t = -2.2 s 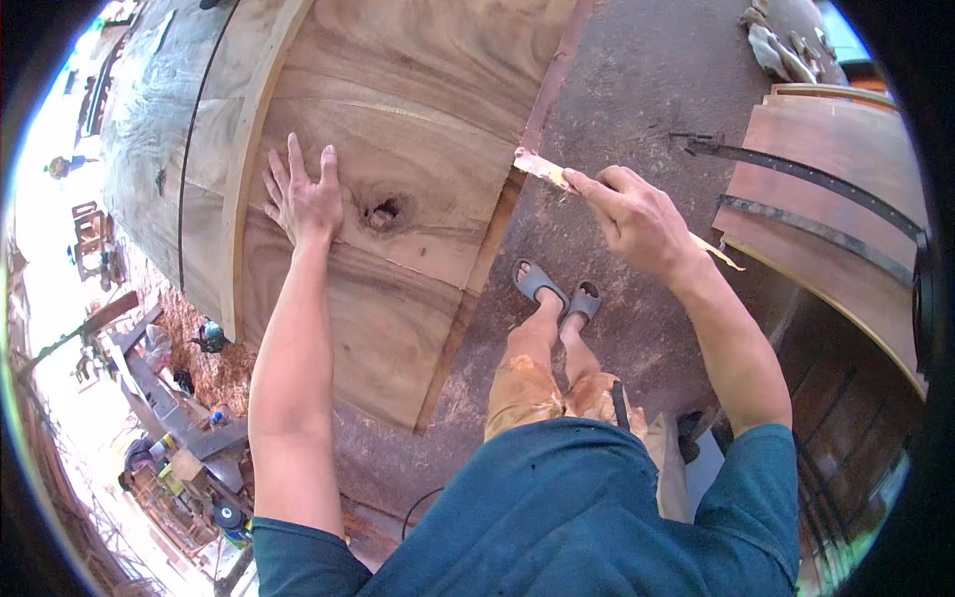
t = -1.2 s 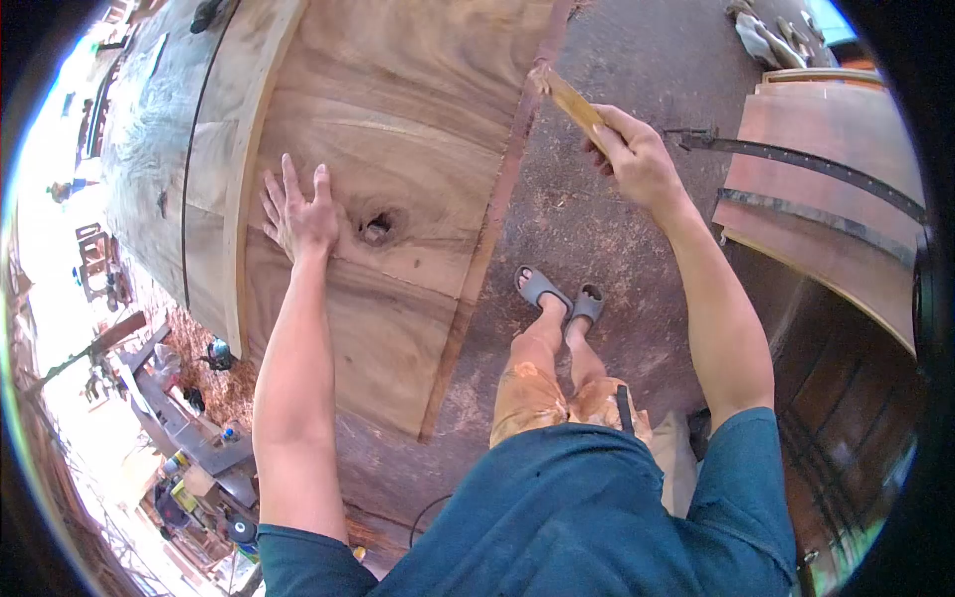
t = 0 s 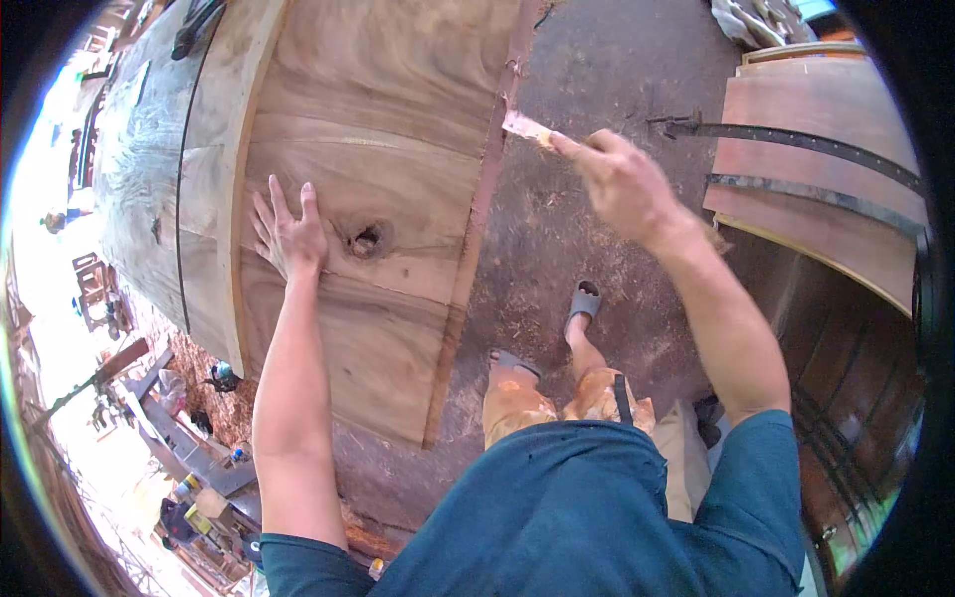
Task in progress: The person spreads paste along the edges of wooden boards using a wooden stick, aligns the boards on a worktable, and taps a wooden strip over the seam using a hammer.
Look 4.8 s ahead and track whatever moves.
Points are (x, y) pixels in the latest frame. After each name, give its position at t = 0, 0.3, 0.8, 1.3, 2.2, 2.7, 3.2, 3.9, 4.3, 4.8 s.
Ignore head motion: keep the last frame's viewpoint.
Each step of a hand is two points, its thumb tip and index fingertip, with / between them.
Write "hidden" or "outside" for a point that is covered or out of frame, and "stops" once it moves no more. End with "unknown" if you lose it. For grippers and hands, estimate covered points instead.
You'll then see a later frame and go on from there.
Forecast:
flat wooden spreading stick: (558, 145) (554, 73) (532, 161) (513, 248) (504, 269) (509, 245) (490, 337) (689, 281) (748, 158) outside
right hand: (590, 162)/(557, 131) (580, 90)/(557, 67) (567, 183)/(536, 158) (542, 273)/(516, 245) (532, 295)/(505, 269) (540, 269)/(512, 241) (524, 357)/(490, 335) (696, 294)/(686, 284) (756, 176)/(750, 158) outside

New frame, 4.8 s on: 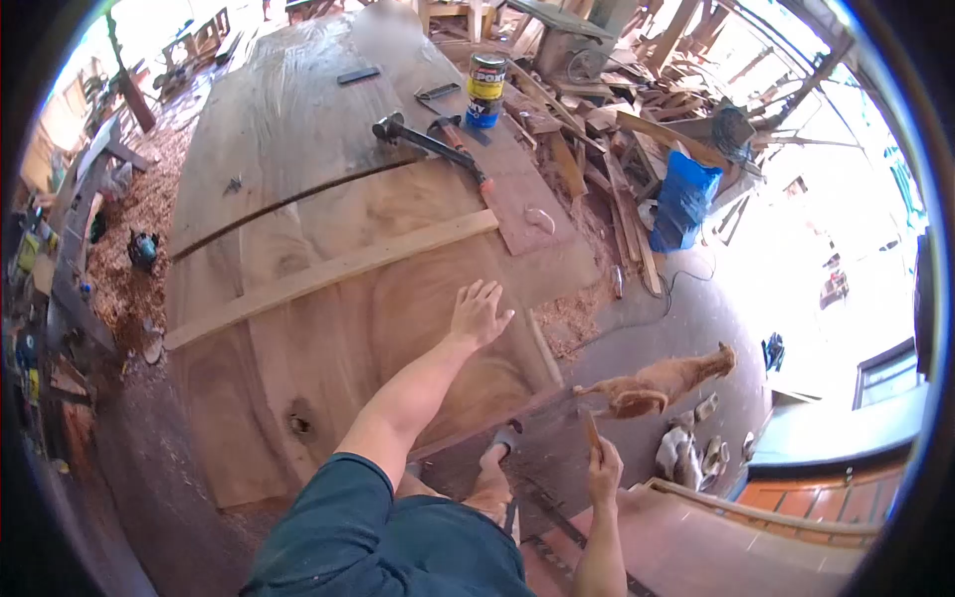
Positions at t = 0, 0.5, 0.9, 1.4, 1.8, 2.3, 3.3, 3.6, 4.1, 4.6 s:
flat wooden spreading stick: (594, 442) (576, 236) (561, 238) (579, 250) (572, 399) (412, 502) (301, 517) (287, 531) (299, 519) (286, 525)
left hand: (510, 314)/(498, 286) (538, 266)/(509, 246) (534, 266)/(510, 249) (529, 260)/(515, 245) (426, 329)/(416, 301) (253, 379)/(237, 351) (253, 388)/(242, 351) (251, 389)/(241, 352) unknown
right hand: (597, 448)/(597, 437) (587, 244)/(579, 231) (575, 249)/(562, 234) (590, 260)/(583, 248) (573, 405)/(571, 387) (414, 511)/(408, 495) (302, 529)/(299, 517) (298, 548)/(288, 530) (304, 536)/(300, 522) (294, 543)/(285, 526)

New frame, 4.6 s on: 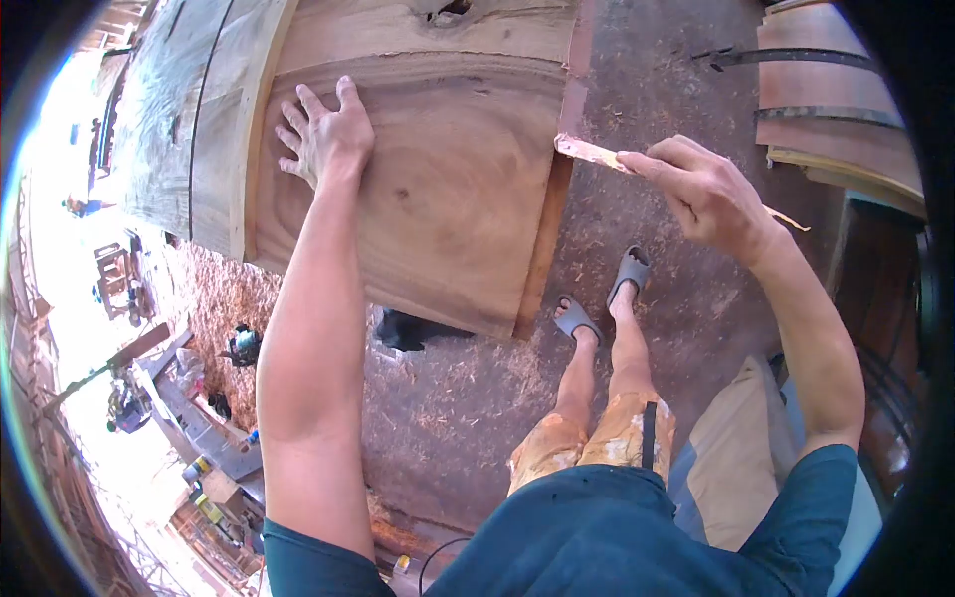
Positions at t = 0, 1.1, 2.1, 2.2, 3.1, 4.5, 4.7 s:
flat wooden spreading stick: (624, 163) (598, 297) (591, 279) (585, 297) (589, 306) (576, 371) (605, 261)
right hand: (665, 184)/(625, 157) (630, 307)/(601, 275) (624, 311)/(595, 274) (620, 329)/(590, 292) (603, 332)/(583, 305) (598, 387)/(570, 357) (616, 298)/(602, 256)

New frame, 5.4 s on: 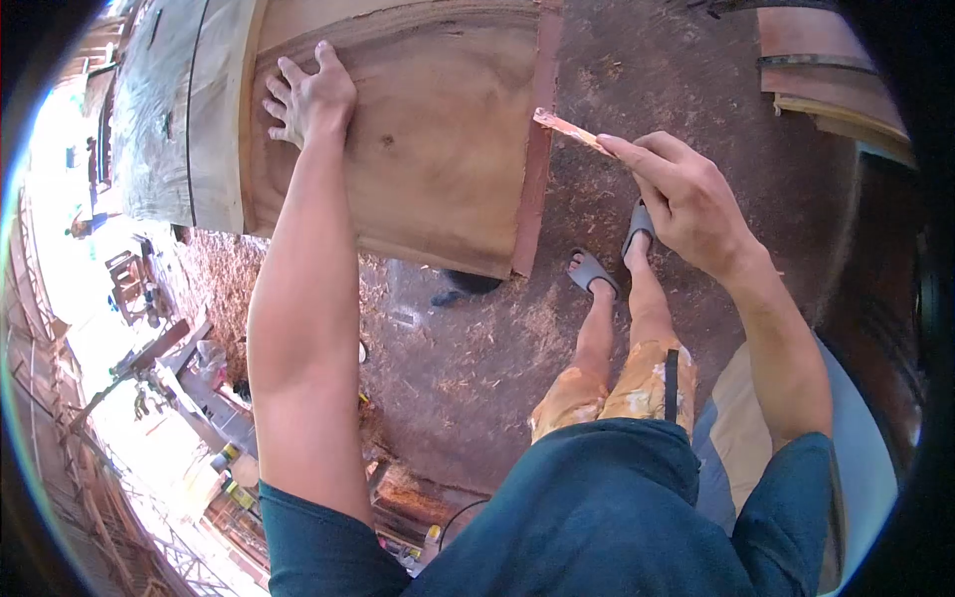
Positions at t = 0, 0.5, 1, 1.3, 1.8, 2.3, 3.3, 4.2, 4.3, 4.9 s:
flat wooden spreading stick: (603, 146) (569, 281) (568, 292) (606, 187) outside (613, 176) outside outside outside (846, 134)
right hand: (641, 182)/(608, 145) (609, 306)/(576, 273) (607, 322)/(575, 294) (644, 231)/(614, 197) outside (631, 238)/(596, 198) (642, 71)/(615, 27) (701, 94)/(670, 50) (753, 51)/(735, 22) (842, 151)/(839, 150)

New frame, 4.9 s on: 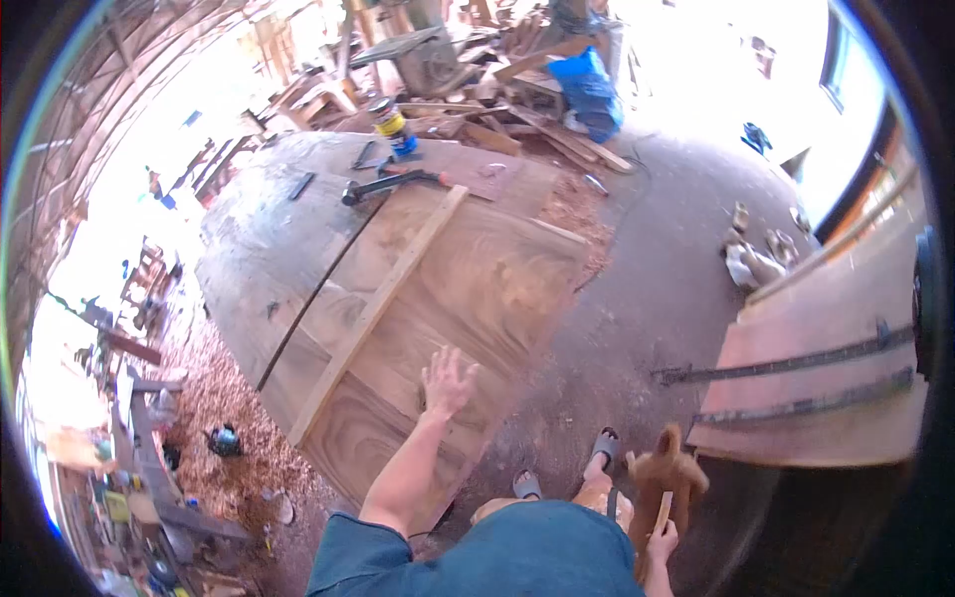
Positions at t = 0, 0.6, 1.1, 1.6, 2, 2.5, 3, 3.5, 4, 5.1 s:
flat wooden spreading stick: (662, 516) (719, 360) (693, 300) (603, 179) (486, 153) (457, 156) (478, 157) stops
knotted wooden panel with cross strip: (418, 321) (418, 321) (418, 321) (418, 321) (418, 321) (418, 321) (416, 331) (430, 330) (438, 353) (452, 403)
left hand: (474, 367)/(452, 351) (507, 324)/(472, 332) (523, 272)/(501, 289) (616, 221)/(619, 230) (577, 217)/(586, 216) (557, 219)/(561, 224) (542, 220)/(544, 243) (563, 240)/(561, 247) (600, 308)/(598, 308) (627, 424)/(626, 416)
right hand: (662, 524)/(662, 522) (721, 362)/(721, 360) (695, 291)/(693, 292) (583, 154)/(580, 156) (487, 141)/(486, 142) (456, 156)/(447, 155) (459, 199)/(450, 196) (480, 201)/(469, 199) (527, 230)/(512, 223) (551, 247)/(539, 230)

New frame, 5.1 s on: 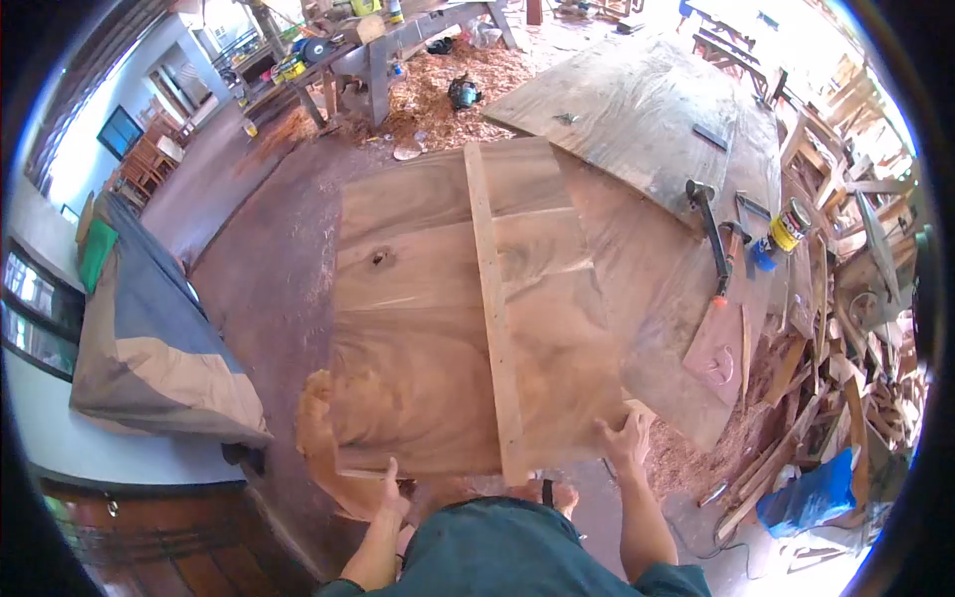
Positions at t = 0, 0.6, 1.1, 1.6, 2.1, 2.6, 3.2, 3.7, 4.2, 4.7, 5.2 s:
knotted wooden panel with cross strip: (455, 298) (421, 296) (417, 295) (417, 271) (416, 264) (467, 245) (507, 248) (512, 248) (511, 254) (508, 262) (508, 262)
left hand: (390, 456)/(405, 460) (281, 366)/(290, 376) (274, 336)/(289, 348) (274, 290)/(279, 309) (304, 214)/(299, 231) (389, 162)/(378, 170) (431, 148)/(418, 157) (439, 147)/(425, 156) (437, 150)/(425, 161) stops
right hand: (598, 424)/(627, 414) (481, 436)/(491, 445) (433, 405)/(444, 408) (575, 252)/(593, 253) (566, 327)/(581, 340) (571, 403)/(578, 422) (607, 404)/(611, 421) (618, 404)/(624, 419) (620, 402)/(626, 415) (615, 452)/(603, 465) (617, 442)/(596, 457)

